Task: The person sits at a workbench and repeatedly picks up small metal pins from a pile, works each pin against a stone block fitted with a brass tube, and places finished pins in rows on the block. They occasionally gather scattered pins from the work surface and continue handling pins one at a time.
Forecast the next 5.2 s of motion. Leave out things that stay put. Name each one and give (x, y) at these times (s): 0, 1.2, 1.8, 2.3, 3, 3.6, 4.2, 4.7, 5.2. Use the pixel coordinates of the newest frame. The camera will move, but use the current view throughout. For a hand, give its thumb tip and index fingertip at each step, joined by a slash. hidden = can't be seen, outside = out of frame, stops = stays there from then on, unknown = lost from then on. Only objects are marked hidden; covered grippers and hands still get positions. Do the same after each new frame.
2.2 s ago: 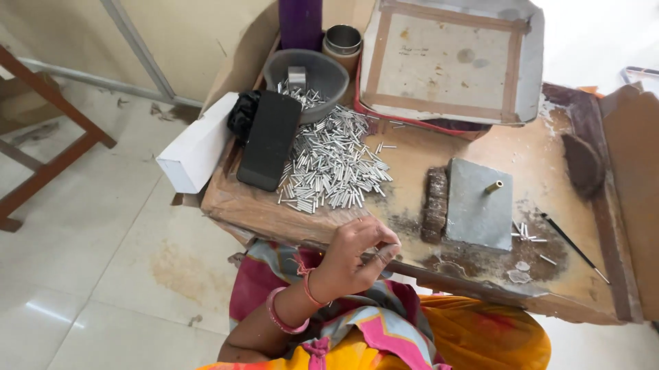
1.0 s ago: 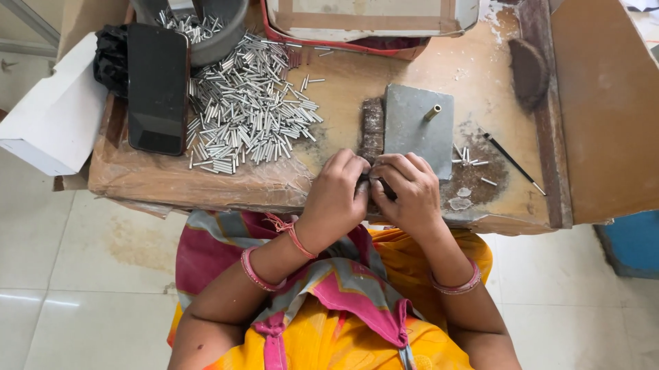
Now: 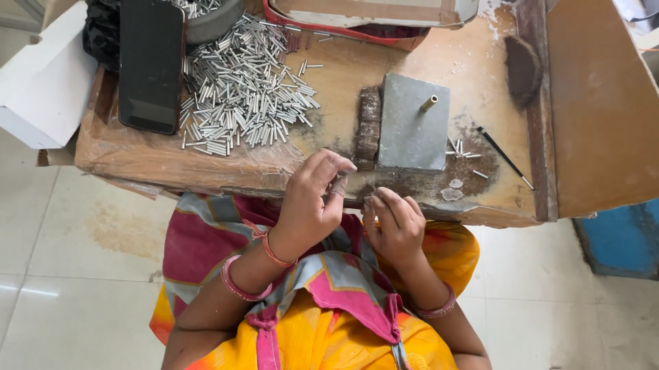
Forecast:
small metal pin: hidden hidden hidden hidden (399, 225) (398, 227) (403, 233) (407, 239) (405, 225)
thin translucent mica sheet: (369, 200) (402, 198) (400, 198) (407, 208) (414, 227) (408, 234) (409, 239) (417, 246) hidden
left hand: (341, 179)/(349, 164) (338, 163)/(350, 150) (365, 199)/(378, 189) (391, 226)/(403, 213) (396, 230)/(392, 225) (394, 233)/(391, 229) (397, 238)/(394, 233) (402, 241)/(393, 237) (405, 232)/(397, 233)
right hand: (370, 204)/(373, 196) (402, 205)/(406, 197) (398, 203)/(401, 199) (410, 214)/(406, 210) (423, 234)/(421, 228) (410, 236)/(416, 233) (414, 242)/(418, 230) (416, 243)/(427, 240) (411, 233)/(419, 230)

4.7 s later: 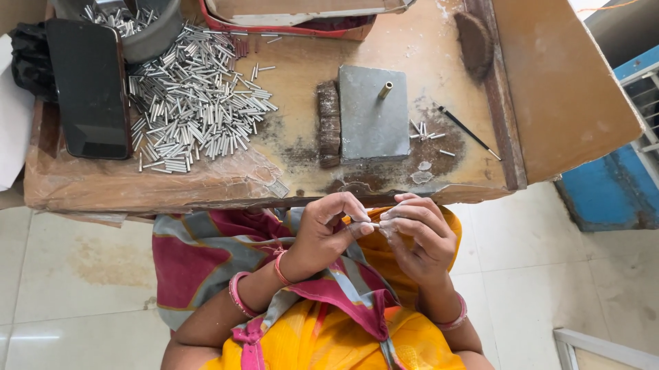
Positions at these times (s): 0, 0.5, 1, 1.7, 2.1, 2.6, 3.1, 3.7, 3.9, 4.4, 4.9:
small metal pin: (374, 224) (370, 210) hidden hidden hidden hidden hidden hidden hidden hidden hidden
thin translucent mica sheet: hidden hidden hidden hidden hidden (337, 186) (339, 196) (359, 200) (354, 202) (366, 190) (370, 188)
left hand: (370, 227)/(361, 224) (371, 218)/(363, 220) (330, 163)/(322, 127) (316, 154)/(325, 134) (327, 146)/(328, 137) (307, 141)/(301, 124) (308, 149)/(308, 138) (353, 203)/(347, 201) (350, 200)/(348, 203) (257, 136)/(269, 124) (345, 194)/(356, 182)
right hand: (382, 227)/(391, 222) (376, 218)/(382, 213) (440, 144)/(445, 137) (339, 148)/(338, 138) (342, 146)/(343, 133) (342, 197)/(340, 185) (341, 198)/(343, 192) (360, 210)/(359, 195) (360, 208)/(367, 200) (367, 193)/(370, 186) (373, 191)/(371, 188)

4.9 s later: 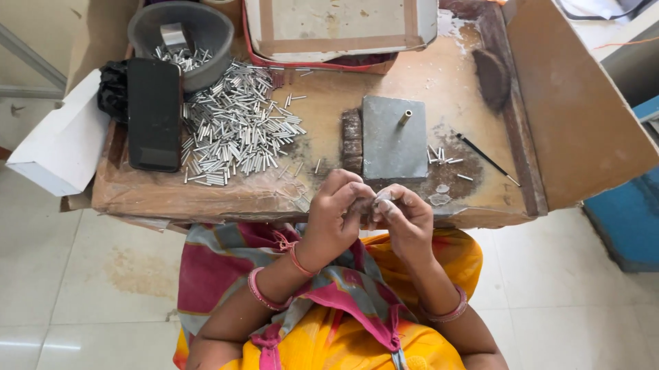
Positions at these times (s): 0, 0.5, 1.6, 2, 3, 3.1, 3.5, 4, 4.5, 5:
small metal pin: hidden hidden (379, 219) (381, 219) (386, 225) (386, 226) (387, 228) (387, 226) (392, 229) (393, 232)
thin translucent mica sheet: (381, 200) (380, 203) (389, 221) (395, 222) (399, 227) (399, 228) (397, 229) (395, 232) (398, 234) (402, 237)
left hand: (357, 203)/(367, 192) (370, 219)/(376, 207) (374, 225)/(368, 221) (376, 225)/(368, 220) (380, 230)/(373, 225) (381, 230)/(374, 225) (382, 233)/(374, 226) (383, 235)/(376, 229) stops
right hand: (383, 204)/(382, 200) (392, 210)/(386, 205) (391, 226)/(394, 220) (397, 225)/(400, 221) (401, 229)/(403, 224) (403, 229)/(403, 224) (400, 230)/(402, 220) (397, 234)/(399, 229) (404, 237)/(406, 227) (399, 236)/(405, 224)

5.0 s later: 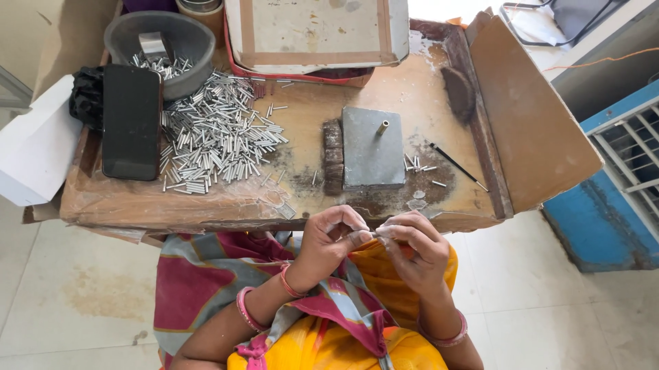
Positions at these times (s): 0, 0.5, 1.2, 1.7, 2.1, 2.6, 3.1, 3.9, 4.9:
small metal pin: (374, 234) (360, 224) (326, 204) (329, 202) (339, 213) (348, 219) (345, 207) hidden hidden
left hand: (368, 236)/(362, 233) (359, 228)/(350, 224) (324, 205)/(316, 206) (324, 204)/(317, 206) (333, 212)/(325, 216) (343, 218)/(339, 227) (344, 211)/(339, 218) (309, 223)/(316, 208) (331, 298)/(335, 279)
right hand: (379, 237)/(385, 226) (368, 227)/(370, 219) (335, 209)/(332, 191) (341, 204)/(342, 189) (349, 218)/(351, 206) (356, 226)/(358, 218) (353, 218)/(354, 210) (370, 192)/(369, 186) (367, 194)/(368, 186)

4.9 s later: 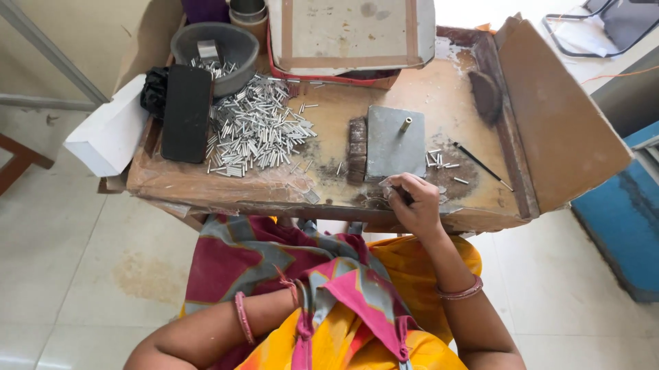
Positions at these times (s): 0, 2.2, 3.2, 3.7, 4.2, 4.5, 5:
right hand: (391, 190)/(391, 181) (406, 187)/(407, 179) (416, 183)/(424, 162) (416, 187)/(425, 167) (428, 188)/(430, 178) (355, 192)/(355, 176) (366, 179)/(365, 168)

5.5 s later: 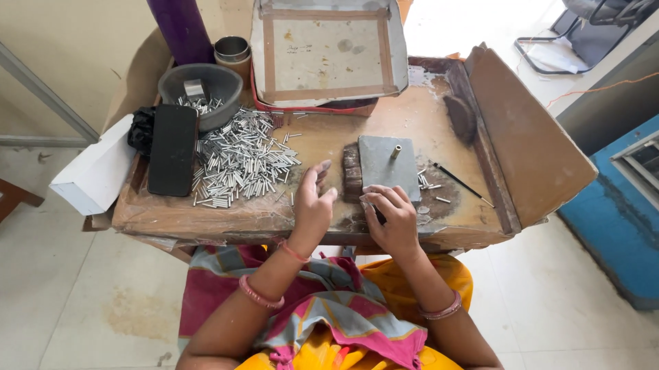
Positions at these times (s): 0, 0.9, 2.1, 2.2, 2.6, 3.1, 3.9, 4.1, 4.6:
thin translucent mica sheet: hidden hidden (347, 220) (347, 224) (355, 224) (362, 224) (330, 212) (345, 218) (364, 222)
left hand: (337, 187)/(333, 164) (340, 191)/(346, 178) (313, 183)/(311, 172) (313, 183)/(311, 173) (336, 224)/(349, 209) (350, 227)/(352, 221) (320, 211)/(317, 208) (338, 221)/(334, 220) (282, 201)/(296, 189)
right hand: (369, 204)/(367, 196) (357, 185)/(356, 177) (348, 230)/(348, 218) (347, 230)/(347, 221) (364, 233)/(363, 227) (363, 232)/(368, 220) (355, 210)/(355, 197) (351, 230)/(352, 212) (366, 228)/(364, 222)

